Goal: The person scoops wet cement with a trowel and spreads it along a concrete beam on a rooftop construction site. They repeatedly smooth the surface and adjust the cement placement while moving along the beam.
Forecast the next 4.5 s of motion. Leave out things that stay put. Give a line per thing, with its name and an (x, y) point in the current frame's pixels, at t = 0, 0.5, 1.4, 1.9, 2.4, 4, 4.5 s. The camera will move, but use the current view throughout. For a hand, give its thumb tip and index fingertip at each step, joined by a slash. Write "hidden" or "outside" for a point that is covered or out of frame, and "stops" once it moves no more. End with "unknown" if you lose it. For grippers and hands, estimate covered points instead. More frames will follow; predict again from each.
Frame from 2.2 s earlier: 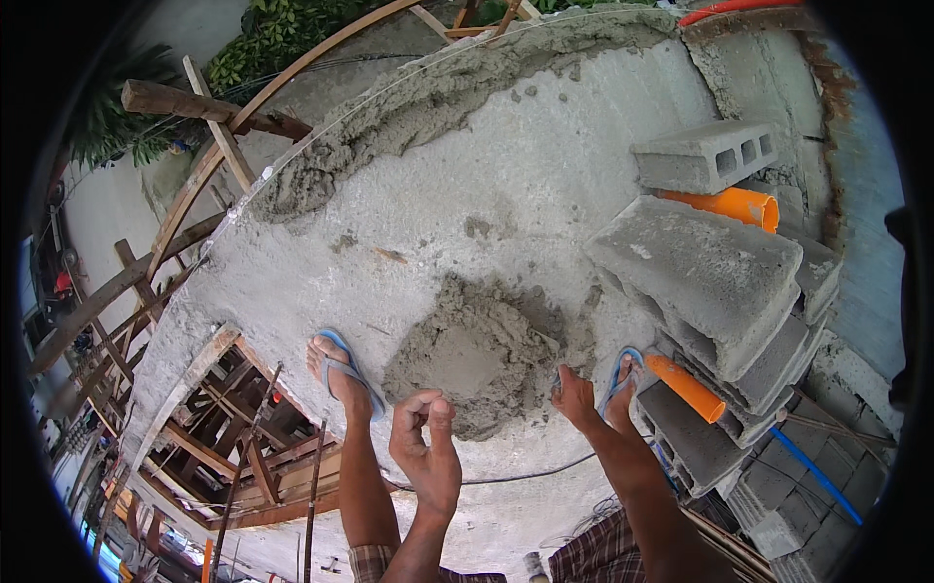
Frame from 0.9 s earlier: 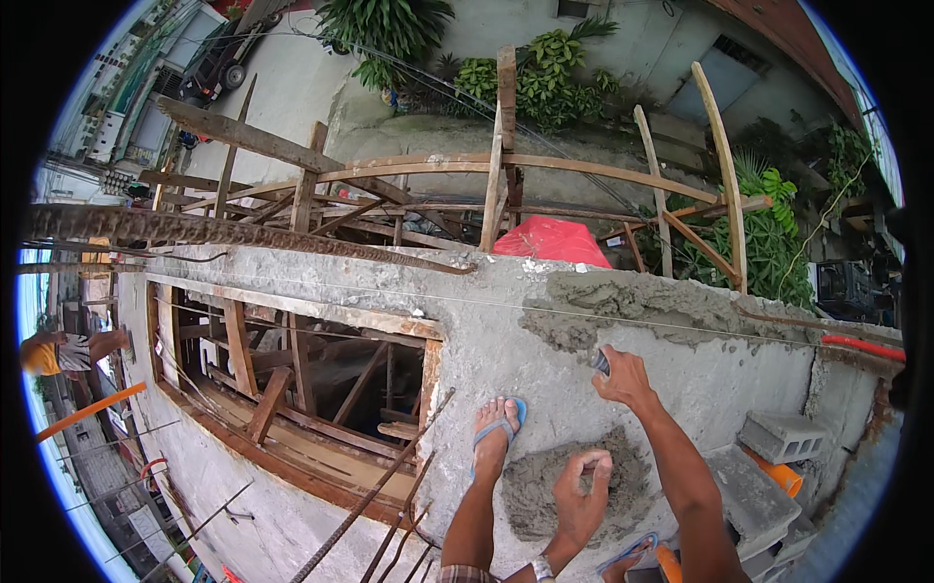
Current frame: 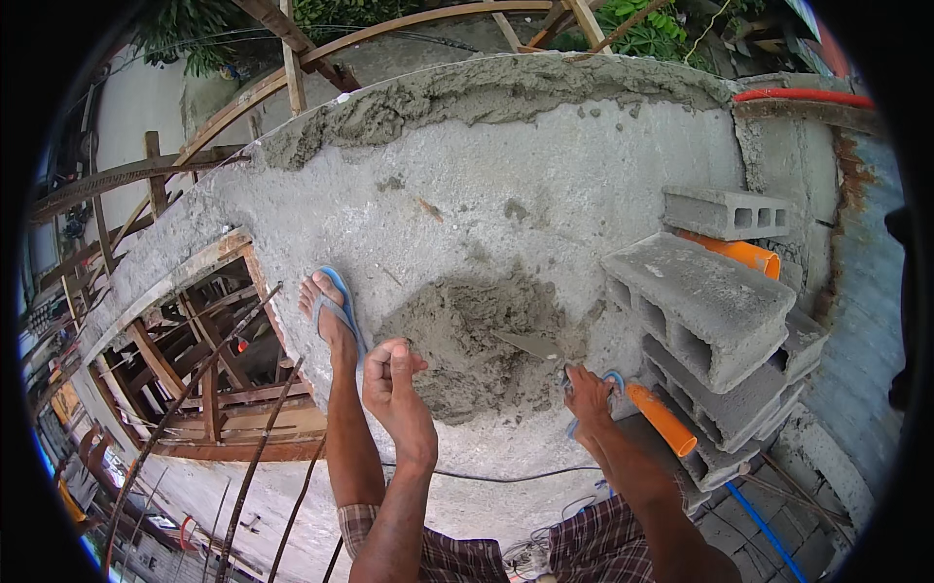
metal masonry trowel: (540, 350) (509, 362) (492, 322) (443, 266) (254, 176) (318, 193) (488, 263)
left hand: (398, 346)/(406, 344) (400, 372)/(409, 364) (414, 379)/(424, 366) (327, 317)/(351, 308) (242, 278)/(261, 271) (232, 308)/(259, 297) (342, 354)/(366, 343)
right hand: (569, 384)/(572, 365) (518, 412)/(530, 399) (507, 357)/(514, 348) (476, 311)/(480, 302) (305, 180)/(291, 161) (339, 248)/(356, 231) (528, 303)/(527, 288)

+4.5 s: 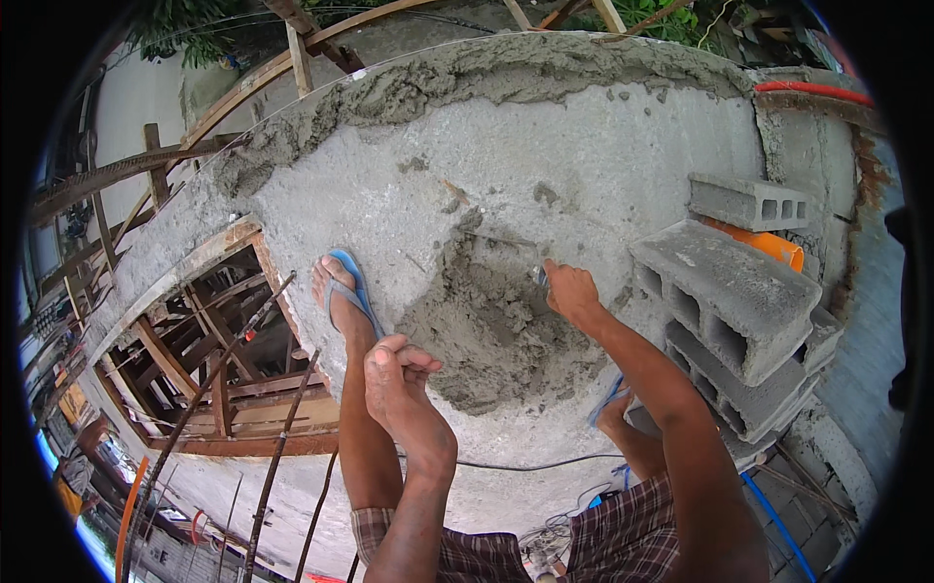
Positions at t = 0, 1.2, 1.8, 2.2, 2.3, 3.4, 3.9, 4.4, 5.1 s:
metal masonry trowel: (514, 248) (522, 372) (508, 358) (483, 281) (436, 244) (206, 218) (244, 206) (516, 208) (498, 351)
left hand: (376, 353)/(400, 339) (446, 350)/(462, 343) (443, 360)/(465, 347) (356, 312)/(380, 297) (324, 294)/(349, 281) (161, 319)/(177, 310) (168, 322)/(175, 316) (337, 371)/(341, 344) (406, 361)/(409, 334)
right hand: (556, 289)/(555, 274) (501, 423)/(511, 424) (511, 389)/(517, 383) (498, 338)/(503, 329) (472, 317)/(477, 308) (229, 246)/(233, 230) (259, 242)/(274, 228) (551, 276)/(550, 255) (536, 378)/(537, 366)

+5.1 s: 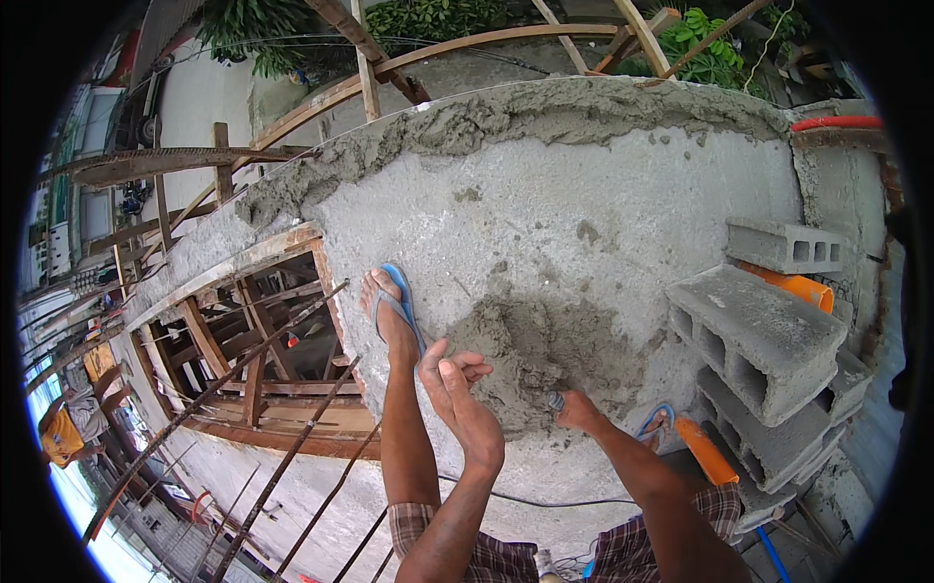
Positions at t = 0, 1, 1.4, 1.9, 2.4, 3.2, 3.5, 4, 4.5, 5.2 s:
metal masonry trowel: (531, 382) (364, 222) (233, 210) (217, 245) (230, 252) (538, 318) (490, 201) (579, 323) (520, 343) (594, 443)
left hand: (439, 362)/(445, 341) (210, 284)/(240, 269) (176, 309)/(195, 307) (164, 304)/(186, 302) (174, 340)/(196, 339) (355, 363)/(381, 339) (372, 362)/(394, 339) (392, 361)/(416, 341) (380, 375)/(396, 345) (435, 373)/(450, 353)
right hand: (565, 412)/(568, 401) (399, 250)/(406, 241) (258, 212)/(259, 199) (235, 260)/(245, 245) (244, 266)/(250, 255) (583, 338)/(576, 318) (547, 241)/(542, 227) (600, 395)/(600, 376) (566, 355)/(554, 341) (584, 477)/(589, 473)

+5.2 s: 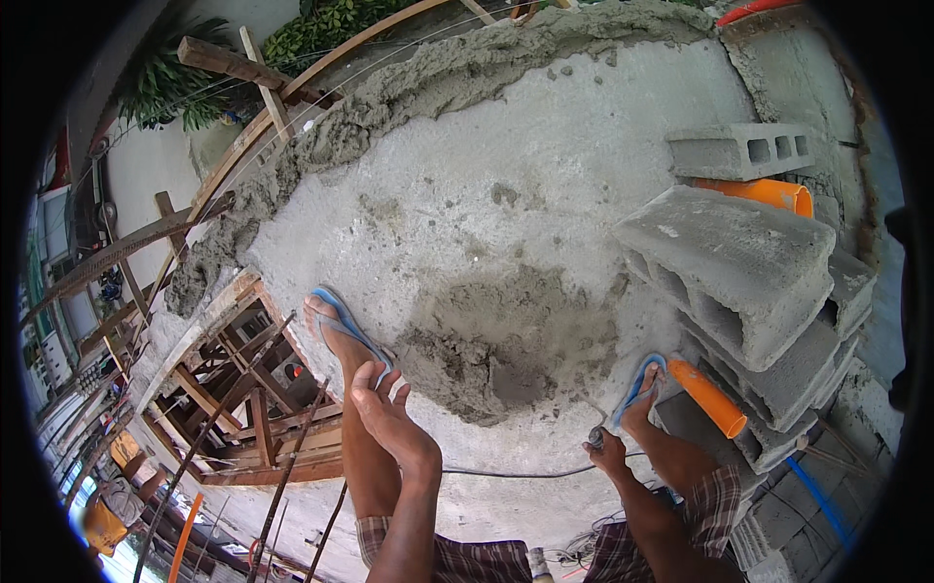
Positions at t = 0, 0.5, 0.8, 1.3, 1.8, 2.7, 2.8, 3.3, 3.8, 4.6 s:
metal masonry trowel: (587, 405) (502, 394) (518, 391) (341, 241) (144, 318) (180, 294) (178, 288) (169, 284) (160, 299) (53, 409)
left hand: (354, 392)/(372, 366) (327, 394)/(347, 363) (265, 377)/(287, 354) (225, 412)/(236, 406) unknown
right hand: (584, 442)/(589, 437) (515, 434)/(515, 423) (540, 440)/(547, 425) (441, 333)/(436, 308) (168, 351)/(160, 340) (186, 289)/(181, 278) (186, 287)/(179, 274) (180, 284)/(183, 275) (160, 282)/(157, 279) unknown

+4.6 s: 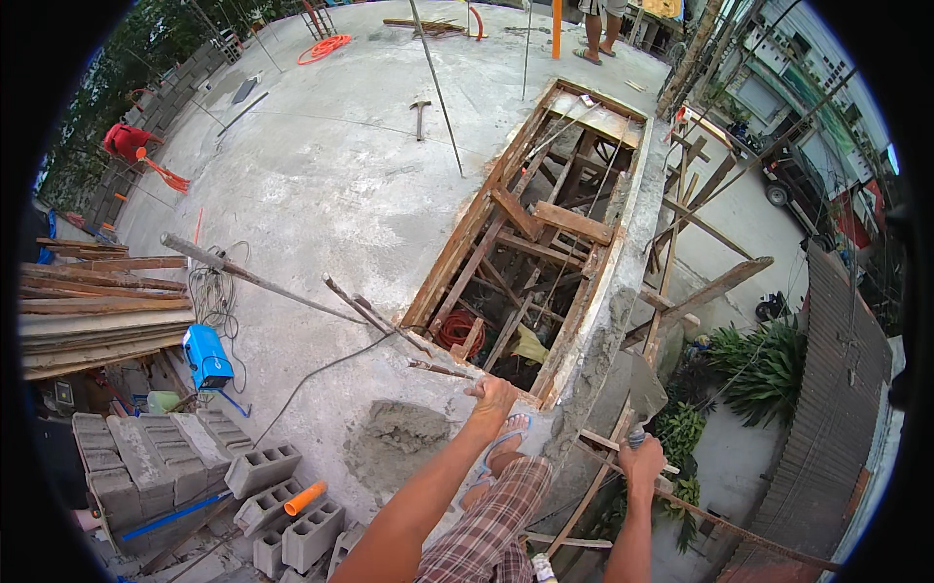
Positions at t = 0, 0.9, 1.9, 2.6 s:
metal masonry trowel: (645, 396) (661, 453) (634, 435) (653, 445)
left hand: (493, 400)/(492, 403) (447, 323)/(445, 328) (432, 377)/(418, 380) (391, 376)/(385, 379)
right hand: (623, 446)/(638, 447) (652, 494)/(662, 492) (626, 476)/(638, 473) (644, 483)/(654, 477)

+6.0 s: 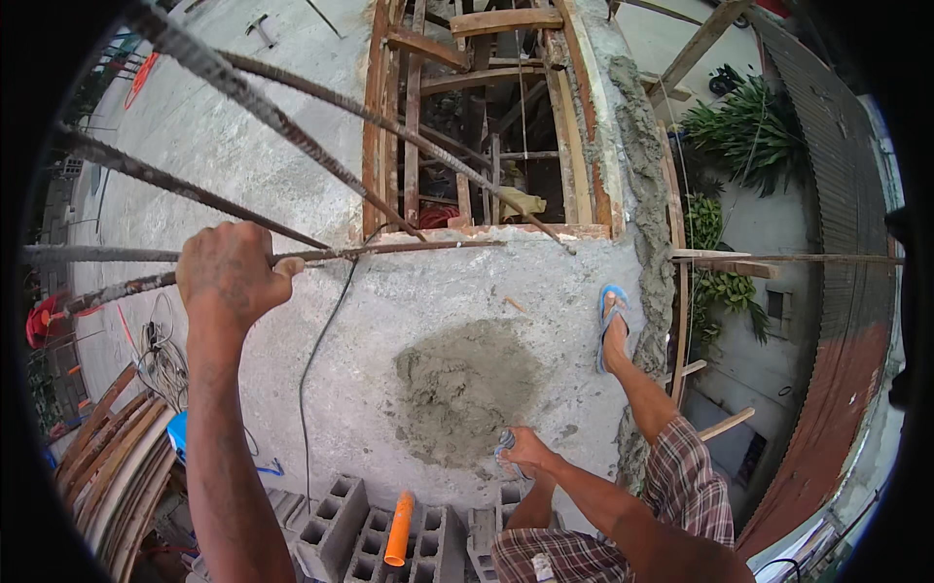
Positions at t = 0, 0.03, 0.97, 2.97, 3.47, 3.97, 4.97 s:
metal masonry trowel: (493, 430) (496, 433) (659, 72) (464, 429) (524, 399) (469, 400) (488, 335)
left hand: (290, 263)/(254, 268) (290, 265)/(254, 269) (284, 290)/(259, 309) unknown
right hand: (502, 447)/(505, 436) (506, 448)/(510, 435) (662, 88)/(664, 95) (493, 446)/(498, 448) (548, 420)/(554, 418) (489, 428)/(492, 428) (536, 340)/(525, 335)

